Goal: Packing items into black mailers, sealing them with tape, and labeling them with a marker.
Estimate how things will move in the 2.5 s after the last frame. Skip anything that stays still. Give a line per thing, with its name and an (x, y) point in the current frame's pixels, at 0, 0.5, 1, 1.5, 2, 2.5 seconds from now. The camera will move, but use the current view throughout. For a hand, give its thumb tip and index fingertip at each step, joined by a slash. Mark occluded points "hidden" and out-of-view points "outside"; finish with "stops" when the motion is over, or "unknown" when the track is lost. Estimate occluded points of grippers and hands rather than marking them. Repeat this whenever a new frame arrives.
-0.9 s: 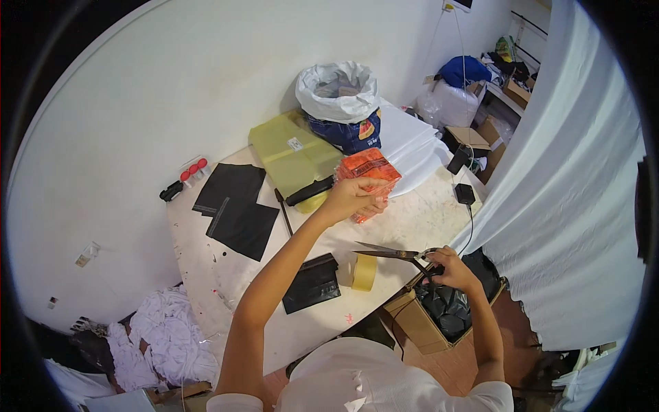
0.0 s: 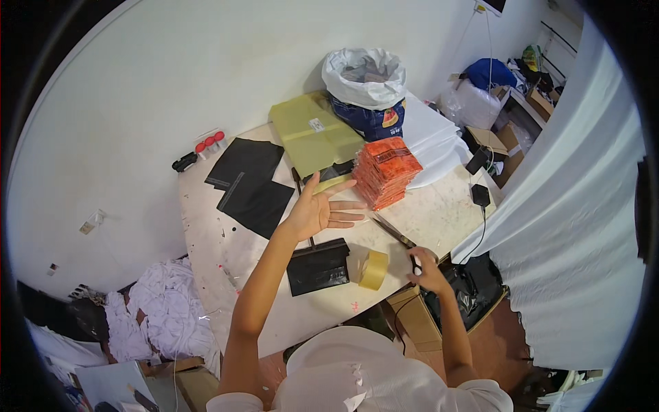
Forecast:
roll of yellowish packing tape: (374, 270) (413, 236) stops
strip of clear tape: (364, 214) (352, 230) (358, 281) (334, 267) (317, 257) (316, 258)
left hand: (317, 170)/(356, 184) (298, 201)/(346, 201) (324, 310)/(363, 271) (305, 289)/(312, 279) (290, 268)/(285, 253) (290, 266)/(278, 249)
right hand: (407, 280)/(407, 258) (404, 259)/(408, 248) (365, 253)/(341, 266) (363, 257)/(362, 240) (345, 251)/(348, 251) (344, 253)/(346, 246)

